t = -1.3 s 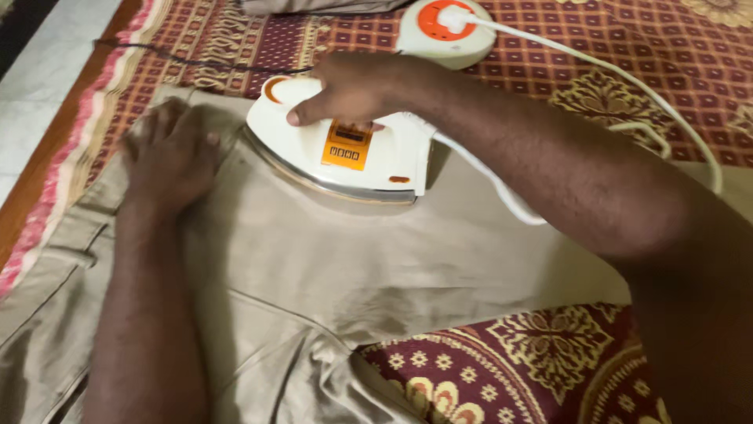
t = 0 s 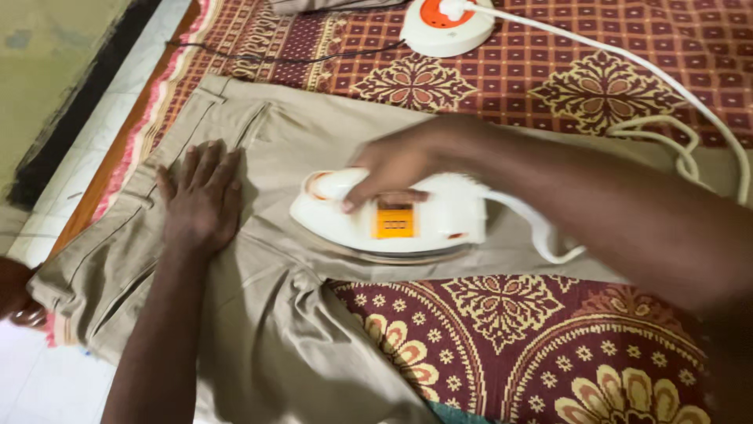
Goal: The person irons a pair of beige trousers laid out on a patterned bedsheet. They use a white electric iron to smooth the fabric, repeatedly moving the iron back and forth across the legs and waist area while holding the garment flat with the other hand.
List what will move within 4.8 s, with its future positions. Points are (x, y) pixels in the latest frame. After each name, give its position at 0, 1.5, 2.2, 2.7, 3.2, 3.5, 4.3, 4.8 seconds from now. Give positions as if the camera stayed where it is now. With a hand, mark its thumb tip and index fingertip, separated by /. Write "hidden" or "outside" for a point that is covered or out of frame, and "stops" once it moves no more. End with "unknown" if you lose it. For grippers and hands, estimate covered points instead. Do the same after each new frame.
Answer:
white electric iron: (391, 214) outside (426, 173) stops
beige trousers: (318, 159) (318, 159) (318, 159) (537, 198) (520, 171) (531, 170) (518, 177) (526, 176)
left hand: (237, 182)/(233, 146) (235, 178)/(239, 172) unknown
right hand: (352, 209)/(381, 211) (725, 233)/(732, 217) outside outside outside outside outside outside

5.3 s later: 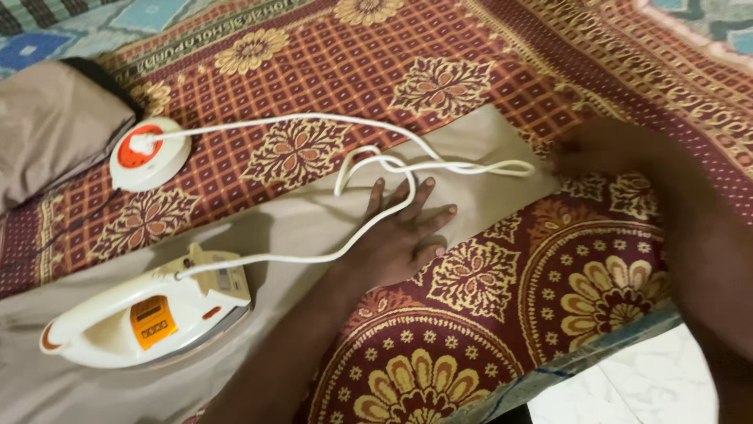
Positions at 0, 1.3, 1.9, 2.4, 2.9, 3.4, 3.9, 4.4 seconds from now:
beige trousers: (277, 265) (282, 249) (274, 255) (277, 252) (276, 254) (276, 263) (290, 271) (298, 260)
left hand: (440, 255)/(451, 215) (435, 235)/(421, 186) (471, 219)/(441, 159) (472, 219)/(448, 161) (475, 248)/(477, 169) (533, 199)/(522, 140) (419, 95)/(418, 89) (168, 217)/(154, 189)
right hand: (543, 160)/(553, 157) (491, 108)/(507, 106) (541, 163)/(543, 139) (550, 180)/(536, 170) (564, 192)/(550, 185) (565, 188)/(553, 180) (553, 190)/(545, 185) (489, 176)/(481, 169)

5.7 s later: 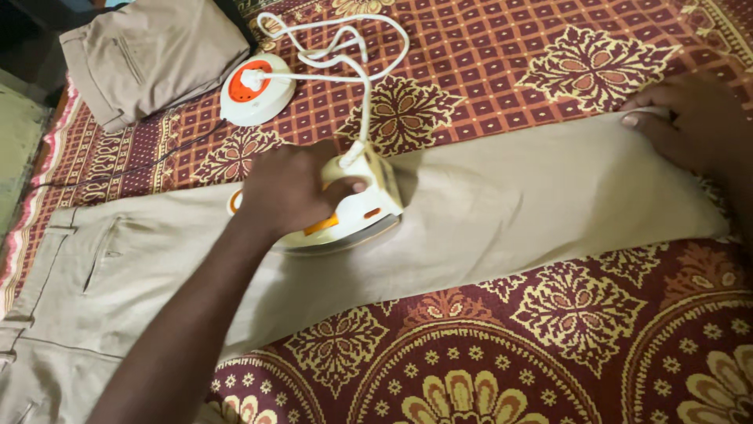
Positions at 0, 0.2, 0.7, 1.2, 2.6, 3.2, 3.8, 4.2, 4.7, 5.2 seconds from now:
white electric iron: (324, 210) (353, 202) (500, 207) (479, 191) (433, 195) (596, 191) (572, 211) (602, 205) (387, 253) (511, 215)
beige trousers: (312, 273) (318, 270) (300, 235) stops
left hand: (365, 189)/(338, 155) (403, 182)/(371, 153) (526, 151)/(511, 132) (310, 220)/(300, 189) (276, 225)/(275, 193) (271, 230)/(273, 203) (268, 230)/(277, 203) (271, 240)/(281, 211) (261, 242)/(264, 211) (260, 253)/(259, 220)
right hand: (628, 121)/(632, 114) (632, 116)/(634, 109) (552, 124)/(542, 98) (429, 143)/(459, 156) (388, 147)/(440, 169) (540, 155)/(566, 164) (512, 203)/(513, 177) (548, 192)/(572, 189) (312, 251)/(379, 244) (454, 200)/(487, 179)

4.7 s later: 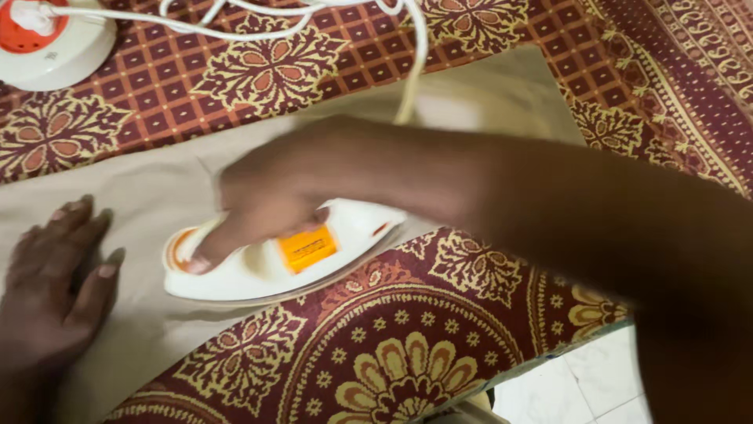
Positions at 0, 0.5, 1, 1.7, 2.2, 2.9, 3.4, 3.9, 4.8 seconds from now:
white electric iron: (296, 247) (423, 182) (420, 159) (414, 173) (397, 176) (400, 180) (396, 178) (395, 180) (435, 167)
left hand: (102, 268)/(96, 222) (106, 280)/(91, 235) (145, 186)/(132, 160) (480, 156)/(444, 124) (437, 158)/(423, 117) (441, 161)/(433, 116) (437, 159)/(427, 120) (439, 163)/(425, 126) (483, 140)/(463, 105)
right hand: (199, 274)/(290, 243) (380, 179)/(407, 149) (574, 158)/(578, 147) (567, 158)/(561, 148) (565, 167)/(565, 159) (576, 153)/(573, 149) (565, 166)/(558, 165) (560, 163)/(551, 157) (558, 162)/(544, 155)

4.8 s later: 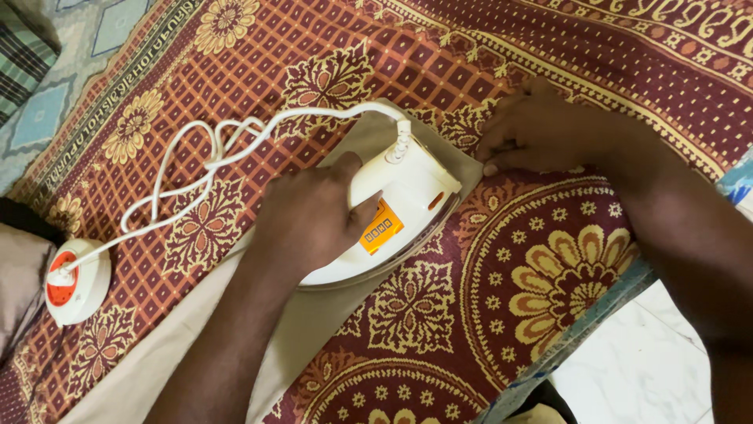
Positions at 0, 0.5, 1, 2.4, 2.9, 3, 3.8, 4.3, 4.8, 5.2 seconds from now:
white electric iron: (379, 219) (392, 208) (416, 189) (517, 91) (517, 58) (513, 56) (487, 78) (483, 64) (492, 93) (393, 152)
left hand: (376, 198)/(349, 176) (396, 185)/(370, 160) (420, 158)/(400, 130) (505, 40)/(480, 35) outside outside (291, 251)/(265, 214) (298, 248)/(277, 216) (292, 245)/(269, 212) (227, 245)/(231, 239)
right hand: (491, 170)/(480, 166) (502, 138)/(496, 135) (516, 87)/(509, 82) outside/(635, 34) outside/(617, 19) outside/(613, 15) (424, 30)/(469, 33) (429, 6)/(470, 17) (441, 50)/(478, 48) (306, 123)/(377, 132)

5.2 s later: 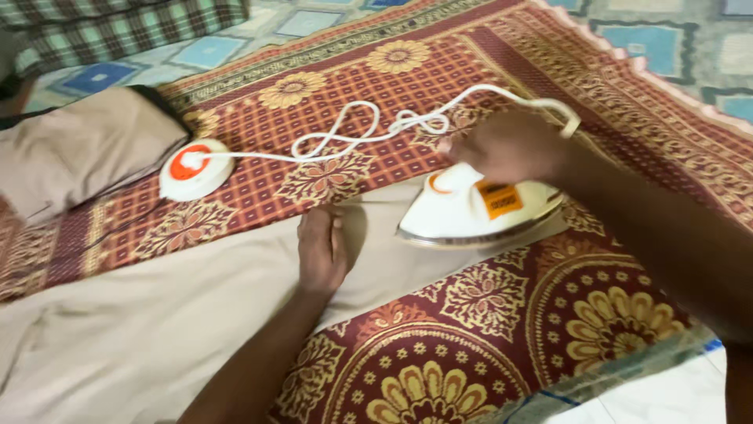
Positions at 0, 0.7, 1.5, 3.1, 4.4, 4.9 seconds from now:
white electric iron: (485, 203) (417, 244) (384, 244) (493, 223) (266, 332) (386, 269)
left hand: (338, 220)/(339, 217) (255, 306)/(245, 269) (243, 302)/(235, 276) (178, 375)/(164, 330) (130, 358)/(138, 342) (138, 356)/(137, 337)
right hand: (447, 152)/(490, 180) (394, 245)/(399, 215) (366, 248)/(365, 216) (485, 222)/(481, 202) (234, 347)/(252, 309) (373, 278)/(354, 240)

